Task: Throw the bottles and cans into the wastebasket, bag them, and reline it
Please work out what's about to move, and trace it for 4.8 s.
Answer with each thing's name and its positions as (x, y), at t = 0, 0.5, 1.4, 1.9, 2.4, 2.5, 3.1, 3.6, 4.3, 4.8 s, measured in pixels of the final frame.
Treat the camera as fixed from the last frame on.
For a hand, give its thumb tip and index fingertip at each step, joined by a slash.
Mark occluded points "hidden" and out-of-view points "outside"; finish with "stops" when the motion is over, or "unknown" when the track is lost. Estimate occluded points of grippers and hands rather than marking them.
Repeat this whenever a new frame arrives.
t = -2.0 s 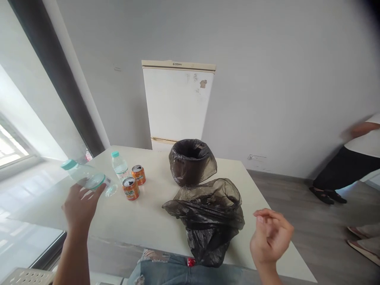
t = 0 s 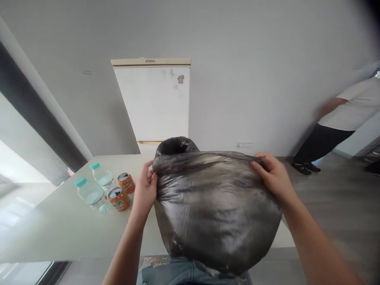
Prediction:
loose black garbage bag: (215, 210) (217, 216) (222, 216) (223, 221) (218, 212) (219, 213) (219, 207) (220, 209) (224, 210) (233, 212)
left hand: (158, 174)/(158, 164) (172, 196)/(174, 186) (200, 251)/(209, 239) (192, 225)/(199, 225) (192, 197)/(195, 189) (194, 198)/(199, 190) (211, 218)/(208, 198) (211, 218)/(208, 198) (200, 207)/(206, 200) (199, 213)/(203, 205)
right hand: (250, 163)/(251, 162) (237, 175)/(233, 168) (243, 218)/(233, 202) (262, 242)/(253, 237) (245, 198)/(247, 206) (245, 197)/(246, 204) (219, 218)/(214, 199) (225, 205)/(218, 194) (258, 205)/(266, 201) (267, 204)/(268, 207)

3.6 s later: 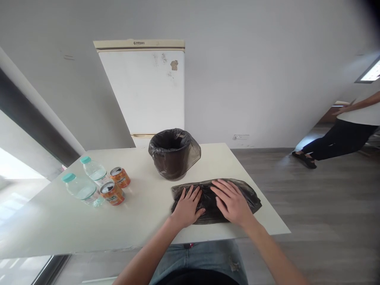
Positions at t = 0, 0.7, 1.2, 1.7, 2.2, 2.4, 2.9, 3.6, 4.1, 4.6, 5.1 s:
loose black garbage bag: (214, 200) (218, 201) (227, 202) (209, 197) (199, 202) (196, 200) (200, 201) (196, 201) (193, 202) (196, 209) (196, 204)
left hand: (205, 209)/(203, 190) (194, 199)/(201, 193) (193, 205)/(198, 197) (190, 204)/(196, 198) (189, 205)/(195, 199) (180, 205)/(186, 202) (194, 205)/(195, 188) (195, 207)/(194, 187) (197, 249)/(196, 211) (183, 224)/(195, 219) (187, 202)/(191, 193)
right hand: (219, 197)/(212, 186) (252, 195)/(259, 191) (260, 194)/(260, 196) (197, 195)/(197, 194) (207, 198)/(200, 191) (201, 202)/(195, 188) (211, 195)/(199, 187) (203, 199)/(196, 188) (207, 249)/(198, 215) (212, 218)/(202, 212) (206, 196)/(202, 194)

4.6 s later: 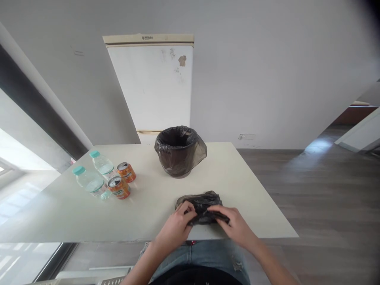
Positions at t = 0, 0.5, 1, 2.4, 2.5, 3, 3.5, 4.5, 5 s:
loose black garbage bag: (201, 207) (201, 202) (206, 200) (230, 183) (239, 184) (242, 184) (245, 187) stops
small wastebasket with black liner: (178, 151) (178, 151) (178, 151) (178, 151) (178, 151) (178, 151) (178, 151) (188, 167) (189, 169)
left hand: (188, 221)/(200, 217) (192, 200)/(197, 191) (203, 207)/(204, 190) (180, 197)/(186, 197) (180, 197)/(187, 198) (179, 197)/(186, 197) (174, 190)/(177, 188) (176, 194)/(170, 176) (162, 176)/(161, 184)
right hand: (217, 216)/(206, 210) (211, 194)/(207, 192) (212, 196)/(207, 187) (232, 194)/(232, 183) (237, 193)/(240, 182) (237, 194)/(239, 184) (209, 199)/(208, 202) (197, 190)/(202, 173) (205, 176)/(203, 171)

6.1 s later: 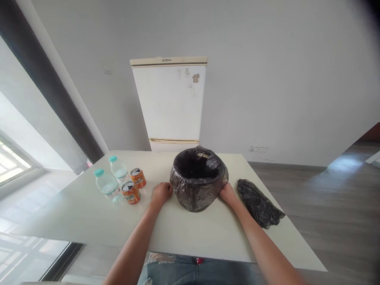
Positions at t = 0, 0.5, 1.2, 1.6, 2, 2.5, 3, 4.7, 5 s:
clear plastic bottle with teal cap: (108, 186) (108, 186) (92, 178) (139, 170) (205, 159) (202, 168) stops
clear plastic bottle with teal cap: (119, 170) (119, 170) (119, 170) (119, 170) (119, 170) (119, 170) (119, 170) (116, 170) (141, 167)
left hand: (170, 187)/(169, 193) (140, 184)/(141, 197) (96, 169)/(73, 168) unknown

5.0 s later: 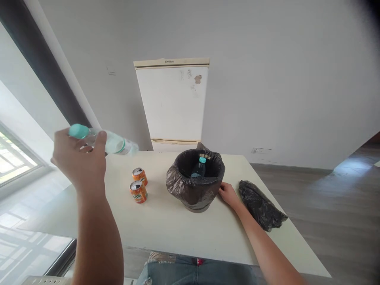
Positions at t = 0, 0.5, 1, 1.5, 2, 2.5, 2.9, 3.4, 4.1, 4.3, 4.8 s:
clear plastic bottle with teal cap: (143, 166) (206, 159) (207, 170) (201, 174) (205, 175) stops
orange soda can: (139, 192) (139, 192) (139, 192) (139, 192) (139, 192) (139, 192) (140, 187) (195, 159) (195, 174) stops

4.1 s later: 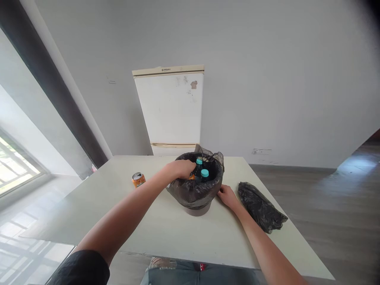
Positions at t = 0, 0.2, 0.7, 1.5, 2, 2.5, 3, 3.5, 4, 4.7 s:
orange soda can: (138, 180) (138, 180) (138, 180) (138, 180) (138, 180) (141, 183) (142, 178) (182, 160) (191, 174) (191, 175)
left hand: (188, 178)/(192, 174) (185, 179)/(191, 177) (187, 180)/(189, 181) (194, 183)/(192, 186) (147, 150)/(149, 150) (142, 181)/(139, 174) (145, 172)/(137, 168) (187, 157)/(183, 151) (193, 180)/(188, 172) (188, 179)/(190, 170)

